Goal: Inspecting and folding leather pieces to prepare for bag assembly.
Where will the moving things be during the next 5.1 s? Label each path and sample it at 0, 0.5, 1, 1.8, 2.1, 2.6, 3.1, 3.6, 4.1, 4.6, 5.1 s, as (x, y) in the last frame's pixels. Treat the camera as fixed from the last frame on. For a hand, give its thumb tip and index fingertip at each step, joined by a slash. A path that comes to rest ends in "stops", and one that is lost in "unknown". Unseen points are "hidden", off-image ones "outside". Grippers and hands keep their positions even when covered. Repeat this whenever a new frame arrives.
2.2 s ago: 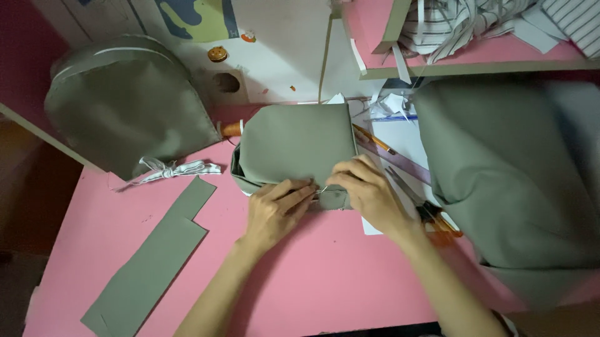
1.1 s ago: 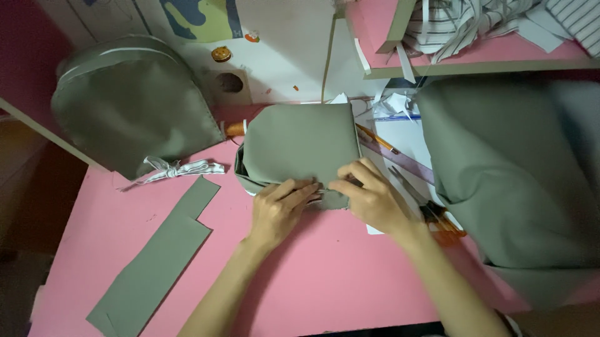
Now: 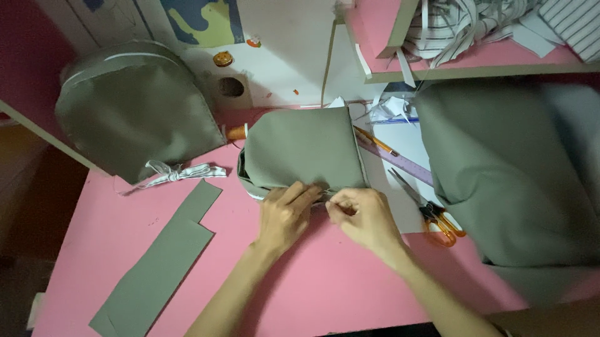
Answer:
sewing needle with thread: (327, 195) (328, 194) (328, 197) (330, 194) (326, 186) (325, 193) (331, 188) (326, 190) (322, 183) (324, 182) (327, 169)
right hand: (330, 207)/(328, 209) (328, 206)/(326, 208) (329, 206)/(331, 209) (342, 199)/(343, 199) (328, 177)/(327, 177) (330, 189)/(329, 189) (341, 185)/(341, 186) (330, 203)/(329, 200) (329, 205)/(326, 199) (326, 186)/(328, 184) (332, 169)/(327, 169)

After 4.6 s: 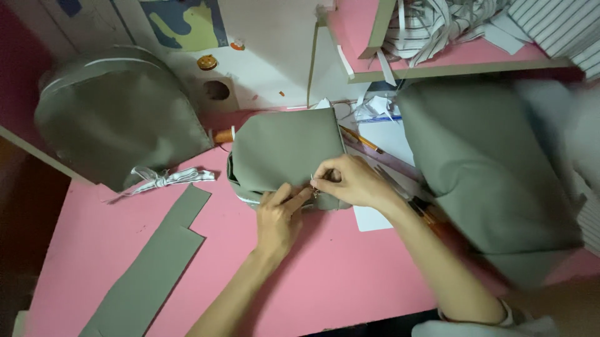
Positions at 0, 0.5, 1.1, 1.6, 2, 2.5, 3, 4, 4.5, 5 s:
orange-handled scissors: (417, 204) (417, 204) (417, 204) (417, 204) (417, 204) (417, 204) (417, 204) (429, 215) (402, 201) (391, 204)
sewing needle with thread: (313, 181) (315, 167) (322, 162) (338, 175) (358, 176) (302, 189) (292, 182) (260, 197) (298, 192) (310, 200)
left hand: (295, 200)/(311, 197) (299, 198)/(310, 195) (304, 197)/(311, 194) (299, 199)/(310, 194) (306, 195)/(311, 191) (315, 196)/(312, 199) (294, 182)/(297, 184) (262, 171)/(281, 171) (297, 197)/(301, 191) (348, 238)/(339, 246)
right hand: (315, 185)/(317, 183) (320, 167)/(315, 167) (325, 153)/(323, 157) (339, 171)/(337, 178) (363, 171)/(358, 178) (305, 184)/(303, 190) (408, 211)/(401, 198) (421, 231)/(417, 220) (408, 219)/(417, 222) (360, 255)/(349, 216)

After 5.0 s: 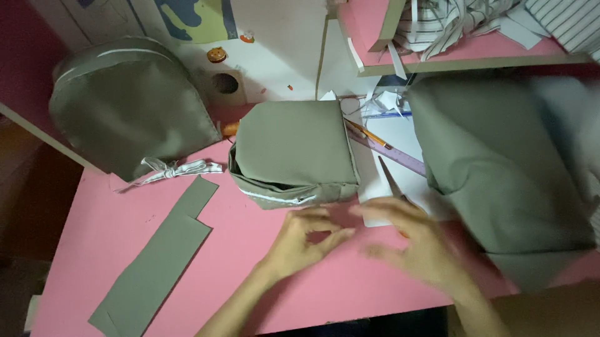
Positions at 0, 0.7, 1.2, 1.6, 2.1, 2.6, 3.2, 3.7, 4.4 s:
sewing needle with thread: (314, 193) (327, 204) (339, 208) (340, 211) (324, 203) (319, 199) (320, 193) stops
left hand: (352, 232)/(342, 240) (303, 191)/(308, 176) (307, 197)/(302, 170) (309, 189)/(315, 187) stops
right hand: (363, 250)/(353, 211) (342, 210)/(339, 208) (347, 205)/(345, 206) (344, 212)/(342, 215) (327, 208)/(327, 203) (324, 202)/(325, 198) stops

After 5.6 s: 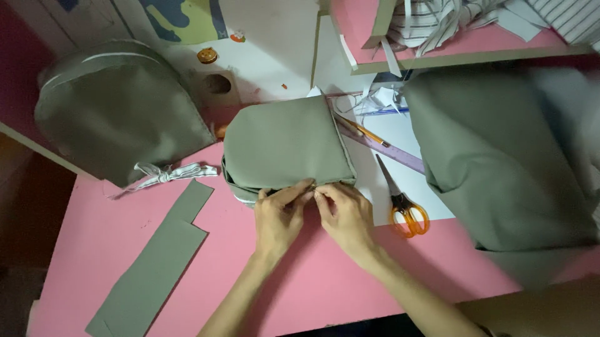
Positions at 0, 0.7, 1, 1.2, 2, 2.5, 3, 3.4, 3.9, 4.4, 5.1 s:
sewing needle with thread: (314, 188) (312, 180) (317, 176) (316, 189) (309, 193) (310, 188) (311, 183) (313, 178) (338, 151) (345, 161) (305, 172)
left hand: (309, 195)/(313, 185) (305, 193)/(311, 187) (306, 192)/(312, 186) (305, 193)/(310, 185) (304, 193)/(310, 187) (303, 193)/(312, 186) (305, 192)/(312, 187) (304, 192)/(311, 189) (305, 191)/(313, 187) (310, 190)/(312, 186) (325, 242)/(329, 232)
right hand: (317, 192)/(317, 194) (323, 172)/(317, 177) (323, 169)/(325, 174) (324, 188)/(322, 189) (313, 201)/(313, 200) (309, 195)/(319, 191) (316, 182)/(316, 181) (313, 171)/(315, 172) (354, 141)/(358, 142) (352, 159)/(350, 159) (342, 237)/(335, 238)

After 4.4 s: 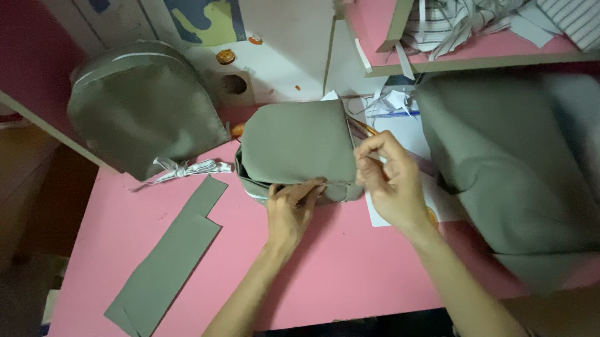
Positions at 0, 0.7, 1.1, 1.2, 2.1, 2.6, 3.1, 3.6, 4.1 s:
orange-handled scissors: (430, 215) (430, 215) (423, 208) (438, 218) (353, 212) (347, 203) (408, 194) (397, 195) (397, 195)
sewing needle with thread: (356, 159) (318, 168) (295, 173) (286, 170) (284, 181) (284, 182) (275, 169) (294, 185) (299, 182)
left hand: (321, 187)/(323, 184) (337, 235)/(340, 227) (292, 184)/(294, 176) (282, 178)/(286, 168) (281, 182)/(289, 186) (281, 182)/(292, 186) (290, 178)/(301, 182) (308, 195)/(322, 192) (301, 181)/(301, 179)
right hand: (363, 157)/(361, 157) (353, 231)/(346, 232) (416, 228)/(427, 243) (424, 237)/(448, 259) (390, 204)/(340, 255) (376, 203)/(350, 234) (406, 217)/(429, 215) (304, 213)/(309, 203) (307, 192)/(304, 185)

